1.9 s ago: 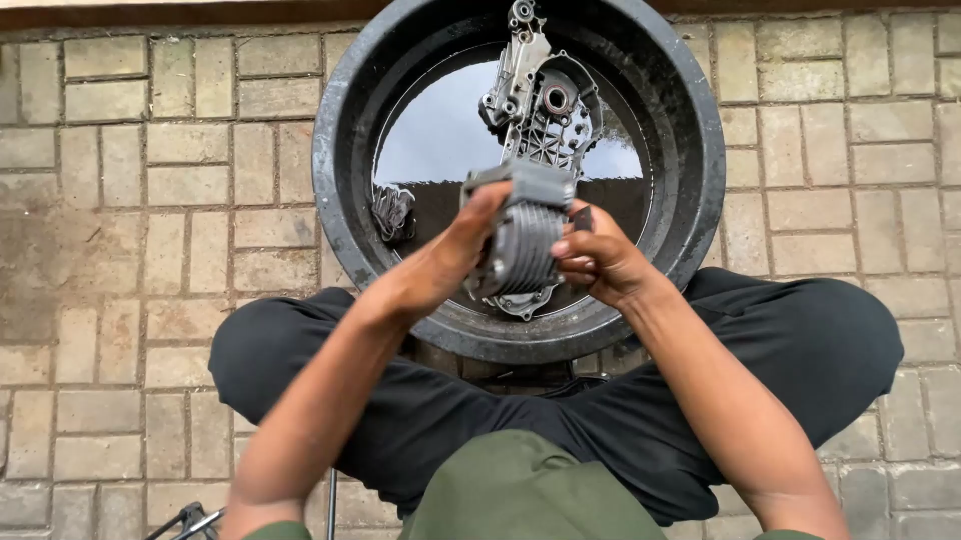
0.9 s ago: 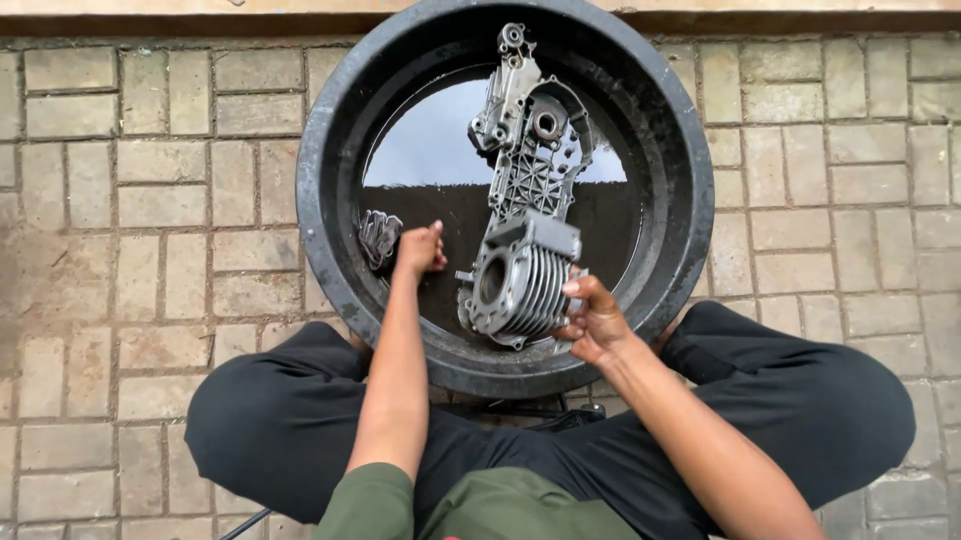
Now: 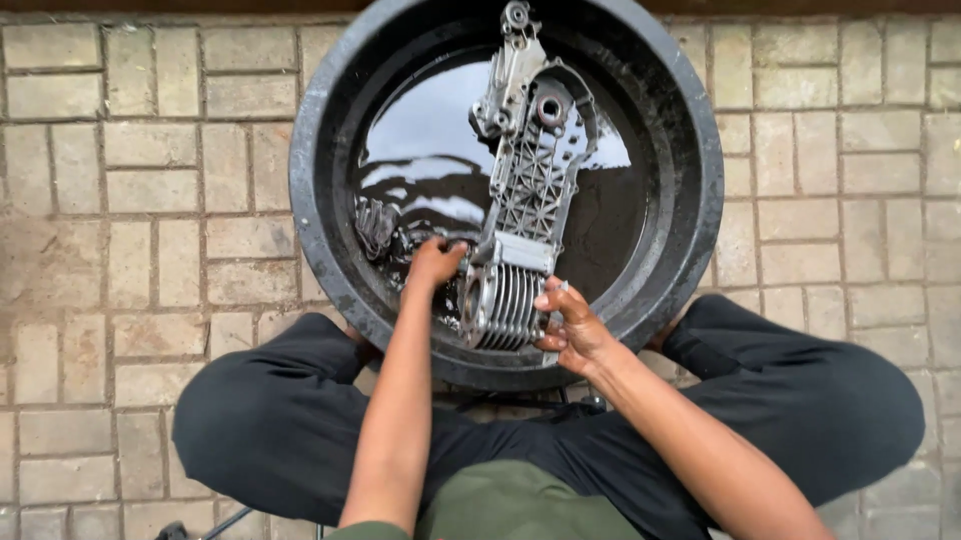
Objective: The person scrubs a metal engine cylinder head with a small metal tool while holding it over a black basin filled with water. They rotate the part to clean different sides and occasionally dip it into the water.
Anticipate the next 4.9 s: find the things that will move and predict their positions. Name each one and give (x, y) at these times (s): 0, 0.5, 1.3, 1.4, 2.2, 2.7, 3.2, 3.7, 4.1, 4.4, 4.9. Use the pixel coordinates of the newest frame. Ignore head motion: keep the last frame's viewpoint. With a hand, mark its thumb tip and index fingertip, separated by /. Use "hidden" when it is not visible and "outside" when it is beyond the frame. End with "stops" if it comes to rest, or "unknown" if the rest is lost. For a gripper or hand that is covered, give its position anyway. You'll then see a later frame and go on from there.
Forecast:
finned metal engine cylinder: (508, 294) (500, 297) hidden hidden hidden hidden hidden hidden (472, 267) (472, 267) (484, 268)
flat metal scraper blade: (554, 318) hidden hidden hidden (554, 248) (566, 253) (563, 251) (576, 252) (567, 286) (563, 294) (568, 283)
left hand: (462, 245)/(444, 243) (472, 309)/(484, 259) unknown
right hand: (543, 306)/(534, 283) (524, 304)/(517, 273) (580, 205)/(523, 180) (569, 193)/(528, 169) (519, 243)/(516, 237) (546, 247)/(531, 242) (530, 246)/(523, 244) (540, 246)/(536, 245) (537, 274)/(537, 274) (533, 279)/(527, 276) (541, 269)/(542, 266)

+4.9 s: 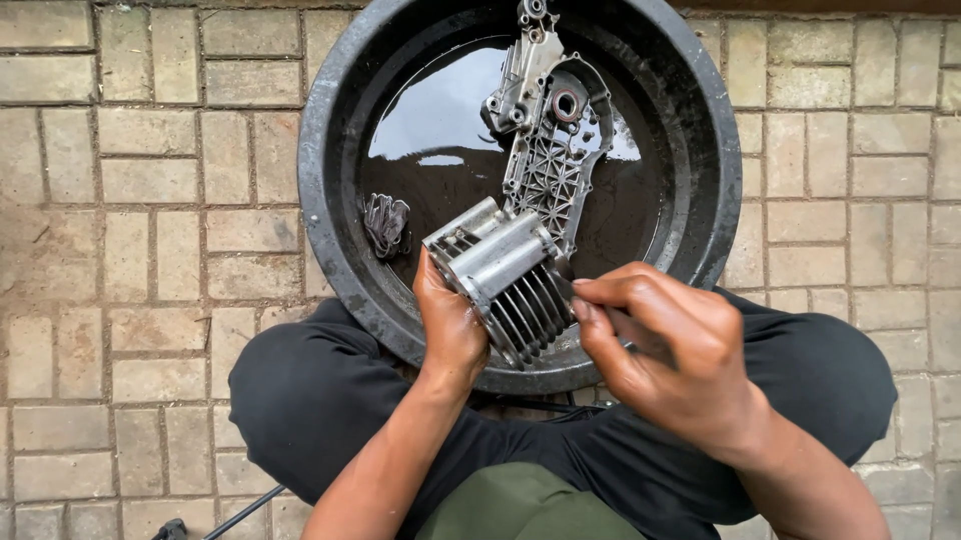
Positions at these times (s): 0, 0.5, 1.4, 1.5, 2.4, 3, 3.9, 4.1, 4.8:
finned metal engine cylinder: (500, 280) (480, 275) (490, 283) (490, 282) (488, 283) (426, 250) (408, 243) (426, 241) (444, 238)
flat metal scraper blade: (616, 318) (637, 318) (600, 342) (601, 342) (618, 334) (584, 385) (506, 383) (535, 333) (597, 292)
left hand: (436, 273)/(438, 263) (441, 269)/(445, 259) (457, 248)/(458, 232) (452, 247)/(457, 228) (448, 246)/(463, 232) (422, 287)/(433, 276) (433, 318)/(445, 308) (437, 317)/(448, 306) (438, 269)/(451, 252)
right hand: (586, 303)/(588, 300) (589, 311)/(609, 302) (569, 316)/(570, 314) (565, 316)/(573, 317) (570, 317)/(592, 312) (531, 377)/(542, 366) (495, 392)/(503, 389) (515, 332)/(522, 327) (581, 287)/(584, 282)

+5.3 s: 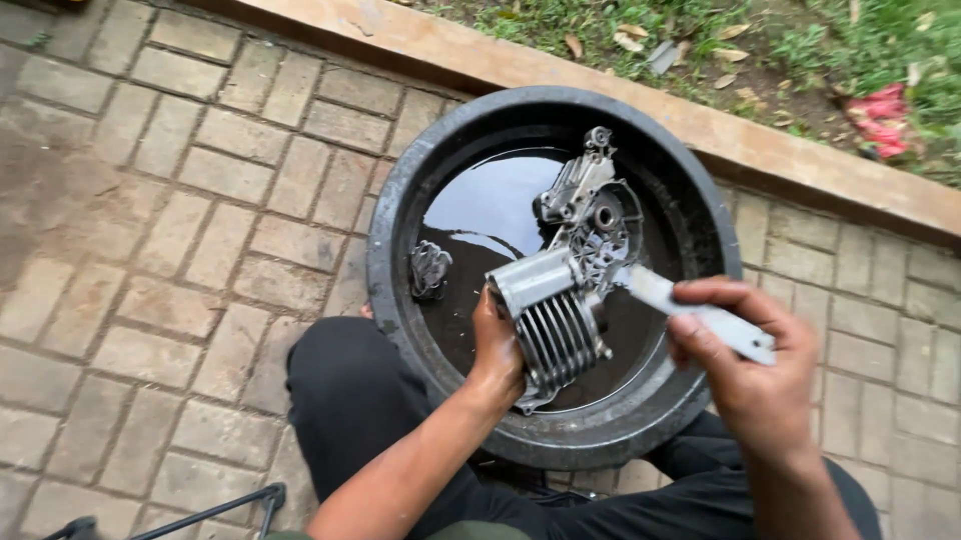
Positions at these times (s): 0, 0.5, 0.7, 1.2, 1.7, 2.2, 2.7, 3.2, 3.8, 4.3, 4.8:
finned metal engine cylinder: (548, 318) (572, 357) (572, 363) (582, 369) (583, 372) (585, 374) (587, 369) (586, 366) (576, 354) (575, 351) (570, 342)
flat metal scraper blade: (698, 312) (652, 366) (643, 378) (649, 363) (638, 368) (646, 361) (647, 356) (643, 348) (637, 352) (642, 358) (648, 355)
left hand: (511, 292)/(524, 278) (551, 324)/(557, 307) (553, 327)/(561, 314) (576, 347)/(570, 321) (570, 346)/(566, 325) (574, 349)/(570, 328) (601, 362)/(570, 334) (600, 359)/(570, 335) (588, 354)/(556, 329) (588, 346)/(553, 325) (582, 340)/(544, 319)
right hand: (678, 324)/(680, 303) (635, 369)/(628, 361) (629, 381)/(625, 372) (632, 370)/(627, 359) (612, 374)/(621, 360) (617, 363)/(626, 361) (624, 351)/(621, 351) (632, 339)/(619, 341) (629, 337)/(612, 332) (629, 344)/(610, 337) (634, 344)/(619, 340)

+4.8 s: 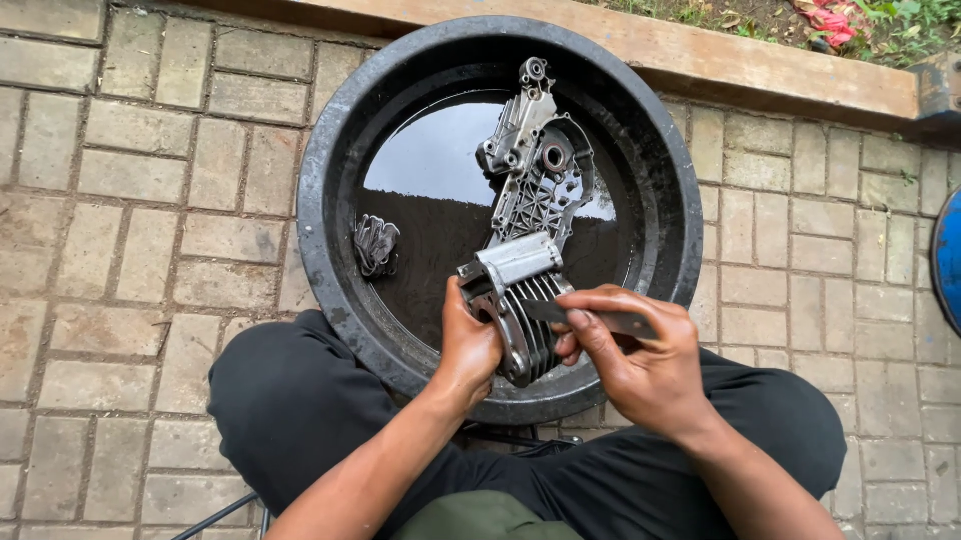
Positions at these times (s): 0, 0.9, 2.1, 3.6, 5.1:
finned metal engine cylinder: (520, 306) (435, 257) (514, 315) (531, 323) (440, 257)
flat metal scraper blade: (589, 318) (510, 348) (604, 322) (606, 331) (514, 353)
left hand: (531, 302)/(490, 285) (493, 280)/(463, 270) (525, 298)/(496, 277) (536, 306)/(503, 285) (511, 297)/(476, 280)
right hand: (573, 308)/(557, 307) (522, 336)/(517, 360) (597, 310)/(583, 312) (597, 321)/(577, 323) (527, 338)/(500, 351)

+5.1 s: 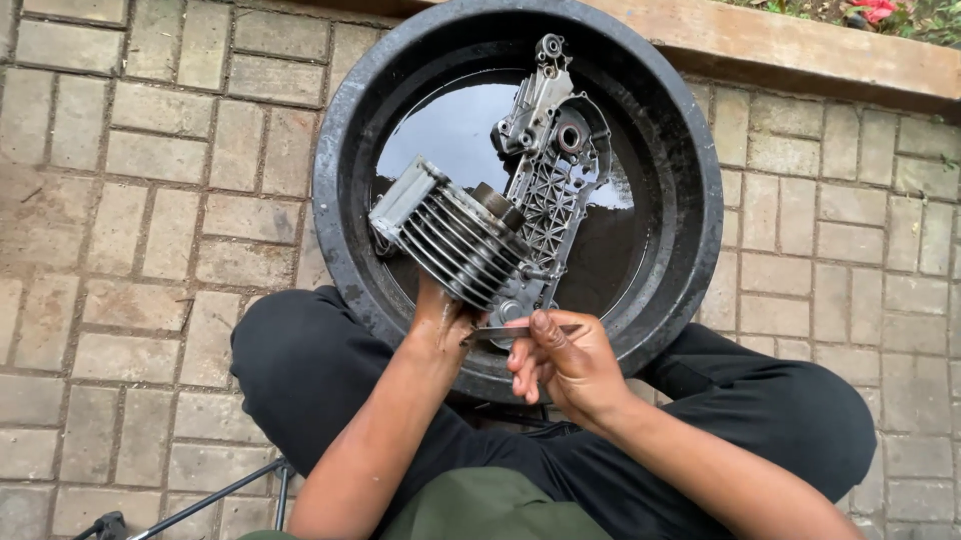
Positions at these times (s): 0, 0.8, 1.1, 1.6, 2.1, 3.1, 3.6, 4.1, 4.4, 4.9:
finned metal engine cylinder: (451, 235) (448, 240) (491, 269) (514, 285) (530, 292) (518, 291) (521, 298) (525, 296) (532, 297) (533, 296)
flat metal scraper blade: (522, 332) (551, 341) (622, 308) (600, 331) (606, 341) (605, 328) (608, 313) (606, 317) (615, 311) (621, 315)
left hand: (521, 277)/(486, 259) (510, 261)/(478, 244) (515, 260)/(484, 241) (523, 264)/(490, 244) (530, 266)/(484, 269) (510, 262)/(496, 246) (535, 282)/(504, 252) (532, 273)/(502, 255) stops
right hand: (536, 316)/(509, 330) (558, 332)/(545, 334) (601, 319)/(614, 302) (581, 319)/(563, 324) (584, 327)/(572, 321) (591, 320)/(580, 305) (600, 295)/(581, 293) (597, 301)/(571, 298) (599, 298)/(577, 299) (602, 301)/(584, 305)

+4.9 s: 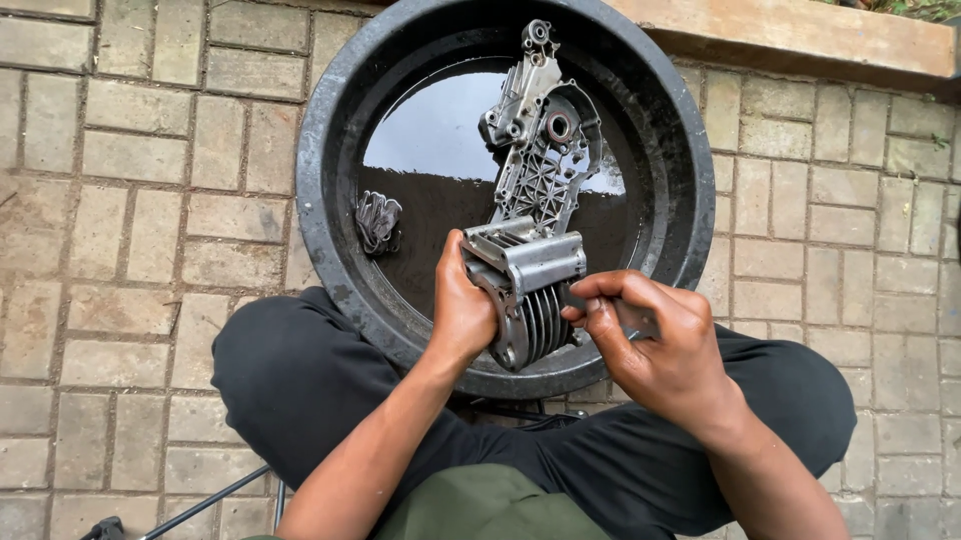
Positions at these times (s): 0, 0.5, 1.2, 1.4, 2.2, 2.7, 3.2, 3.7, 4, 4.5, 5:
finned metal engine cylinder: (524, 291) (524, 294) (518, 290) (519, 287) (520, 288) (521, 288) (520, 289) (516, 290) (504, 276) (440, 245) (425, 241)
flat metal scraper blade: (613, 310) (608, 302) (606, 308) (607, 310) (608, 311) (607, 313) (606, 301) (611, 290) (612, 305) (512, 337) (506, 335)
left hand: (524, 265)/(491, 255) (524, 269)/(496, 255) (526, 275)/(492, 251) (525, 271)/(491, 249) (529, 274)/(492, 254) (529, 273)/(493, 252) (527, 271)/(492, 249) (532, 276)/(492, 252) (518, 263)/(480, 245) (491, 238)/(488, 225) (442, 255)/(439, 240)
right hand: (593, 296)/(575, 301) (586, 288)/(569, 288) (586, 295)/(566, 293) (584, 294)/(563, 290) (592, 289)/(566, 288) (592, 289)/(568, 288) (595, 281)/(569, 279) (597, 287)/(573, 277) (589, 314)/(571, 295) (527, 318)/(489, 332) (524, 318)/(489, 321)

